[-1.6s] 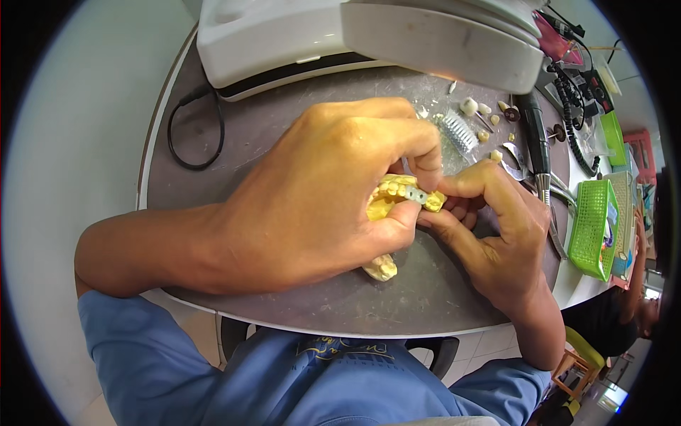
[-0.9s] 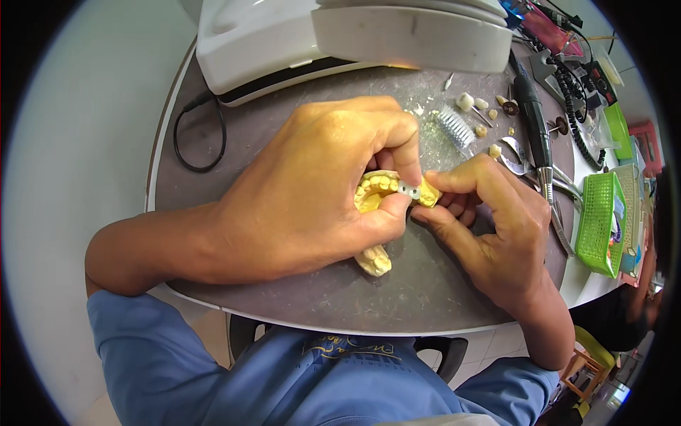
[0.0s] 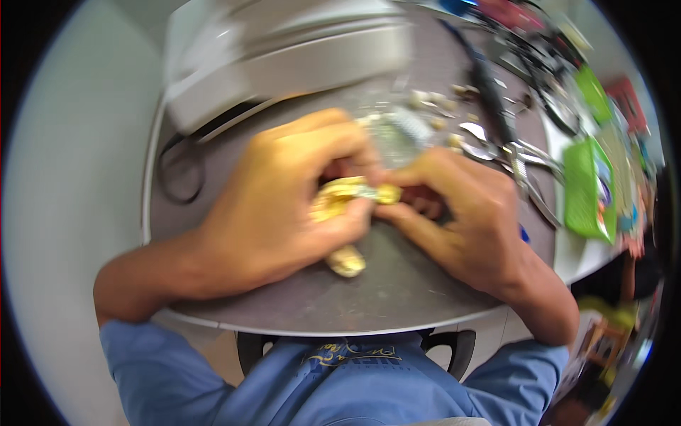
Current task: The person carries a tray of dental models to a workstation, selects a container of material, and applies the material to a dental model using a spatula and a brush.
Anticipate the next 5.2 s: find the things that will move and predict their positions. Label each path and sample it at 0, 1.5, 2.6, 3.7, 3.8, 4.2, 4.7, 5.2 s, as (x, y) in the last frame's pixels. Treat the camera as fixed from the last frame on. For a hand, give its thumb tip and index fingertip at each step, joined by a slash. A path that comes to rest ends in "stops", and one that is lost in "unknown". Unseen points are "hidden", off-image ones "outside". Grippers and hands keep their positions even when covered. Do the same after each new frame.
yellow dental model: (340, 196) (603, 189) (603, 189) (603, 189) (603, 189) (603, 205) hidden hidden
small green plastic basket: (588, 190) (588, 190) (588, 190) (573, 186) (573, 185) (582, 200) (623, 332) hidden
worn black office chair: (449, 347) (449, 347) (449, 347) (449, 347) (449, 347) outside outside outside
left hand: (347, 200)/(357, 175) (338, 207)/(364, 189) (287, 269)/(324, 227) outside outside outside outside outside
right hand: (383, 210)/(387, 181) (618, 244)/(622, 237) (445, 345)/(445, 340) (551, 217)/(548, 199) (550, 219)/(549, 198) (561, 224)/(554, 195) (603, 328)/(602, 276) outside/(558, 417)

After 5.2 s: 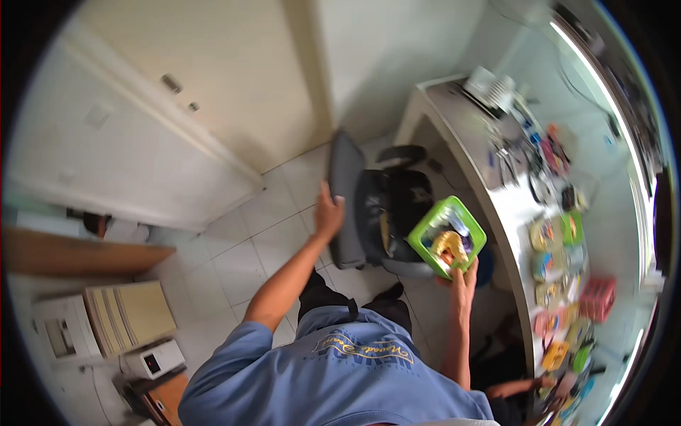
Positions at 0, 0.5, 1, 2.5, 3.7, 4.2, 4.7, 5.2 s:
yellow dental model: (449, 245) (321, 156) (302, 123) (291, 115) (336, 62) (375, 15) (373, 21) (379, 16)
small green plastic basket: (448, 237) (328, 155) (308, 122) (294, 116) (344, 65) (382, 19) (381, 25) (386, 21)
worn black office chair: (372, 208) (332, 215) hidden hidden hidden hidden hidden hidden
cream door: (223, 69) (223, 69) (246, 27) (528, 55) (536, 57) stops
left hand: (340, 197)/(322, 180) (209, 89)/(196, 90) (233, 73)/(218, 77) (406, 114)/(409, 92) (288, 97)/(296, 104) outside outside outside
right hand: (455, 266)/(465, 247) (352, 185)/(364, 169) (332, 134)/(336, 119) (323, 144)/(332, 118) (353, 91)/(372, 84) (387, 40)/(404, 35) (388, 52)/(406, 47) (389, 41)/(407, 42)

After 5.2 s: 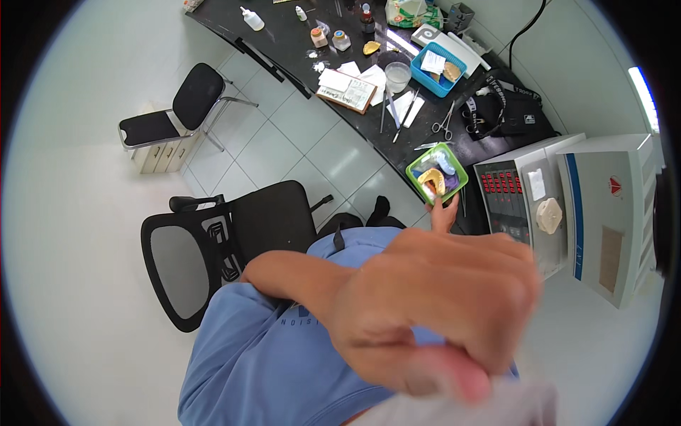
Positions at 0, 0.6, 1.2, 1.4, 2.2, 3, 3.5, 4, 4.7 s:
left hand: (441, 415)/(463, 372) (349, 197)/(348, 198) (288, 221)/(300, 216) (283, 216)/(298, 210) (304, 150)/(317, 148) (295, 163)/(307, 157) (305, 147)/(309, 149) (305, 147)/(308, 148) (280, 137)/(286, 139)
right hand: (435, 196)/(453, 188) (379, 213)/(375, 221) (296, 249)/(304, 247) (299, 247)/(307, 247) (332, 158)/(335, 164) (312, 176)/(329, 162) (327, 160)/(335, 165) (327, 161)/(326, 155) (302, 151)/(301, 148)

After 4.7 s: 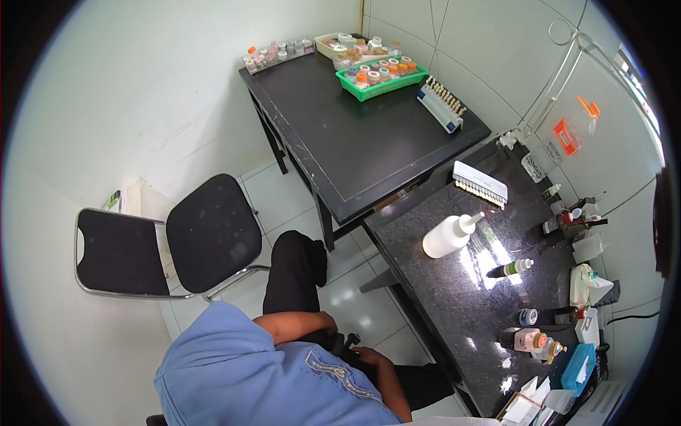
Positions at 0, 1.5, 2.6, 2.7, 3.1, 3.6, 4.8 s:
white powder jar with white lid: hidden (370, 43) (370, 43) (370, 43) (373, 44) (387, 41) (387, 57)
left hand: (324, 337)/(328, 335) (319, 97)/(315, 84) (319, 107)/(311, 91) stops
right hand: (351, 361)/(346, 351) (317, 152)/(318, 166) (393, 55)/(395, 55) (391, 51)/(393, 50) (372, 51)/(380, 49) (392, 42)/(399, 41) (391, 56)/(392, 50)

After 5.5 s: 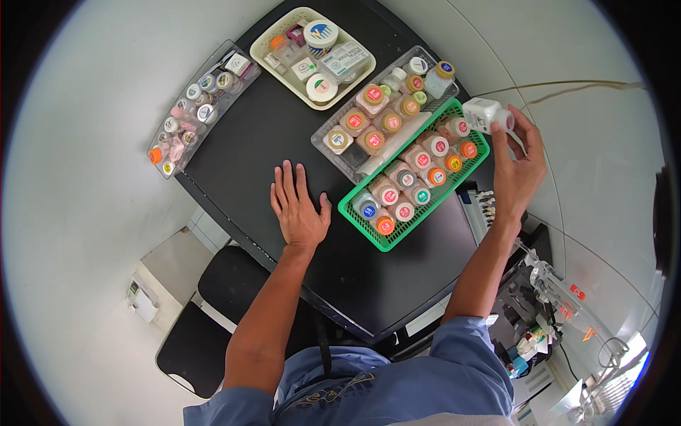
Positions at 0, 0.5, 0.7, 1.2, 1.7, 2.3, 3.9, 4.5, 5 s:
white powder jar with white lid: (487, 115) (489, 107) (496, 107) (380, 155) (345, 162) (358, 159) stops
pink powder jar with gold lid and red label: (371, 98) (371, 98) (371, 98) (371, 98) (371, 98) (371, 98) (450, 89) (373, 102) (373, 99)
right hand: (497, 122)/(509, 107) (497, 116)/(510, 101) (503, 118)/(516, 104) (394, 164)/(408, 139) (346, 176)/(350, 148) (485, 142)/(488, 125) (463, 98)/(474, 89) (366, 119)/(377, 89) (450, 79)/(467, 66)

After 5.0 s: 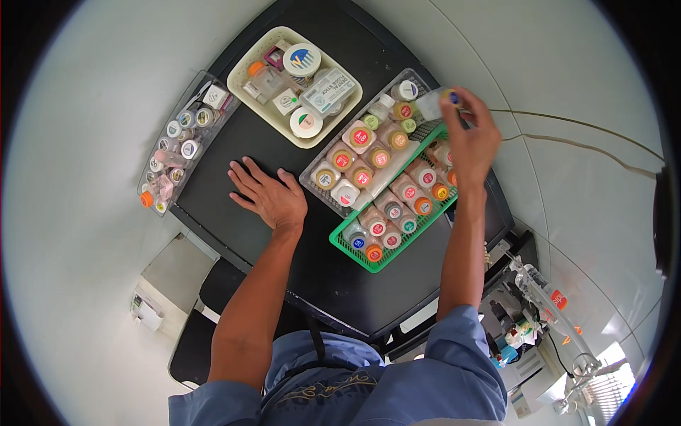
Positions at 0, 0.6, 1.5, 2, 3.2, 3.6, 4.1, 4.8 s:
small jar with light green cap: (371, 121) (371, 121) (373, 118) (454, 173) (435, 375) (436, 365) stops
right hand: (442, 103)/(461, 87) (438, 113)/(450, 98) (385, 125)/(378, 113) (450, 182)/(457, 153) (431, 378)/(442, 377) (432, 367)/(442, 366) (438, 369)/(444, 369) (432, 371)/(440, 369)

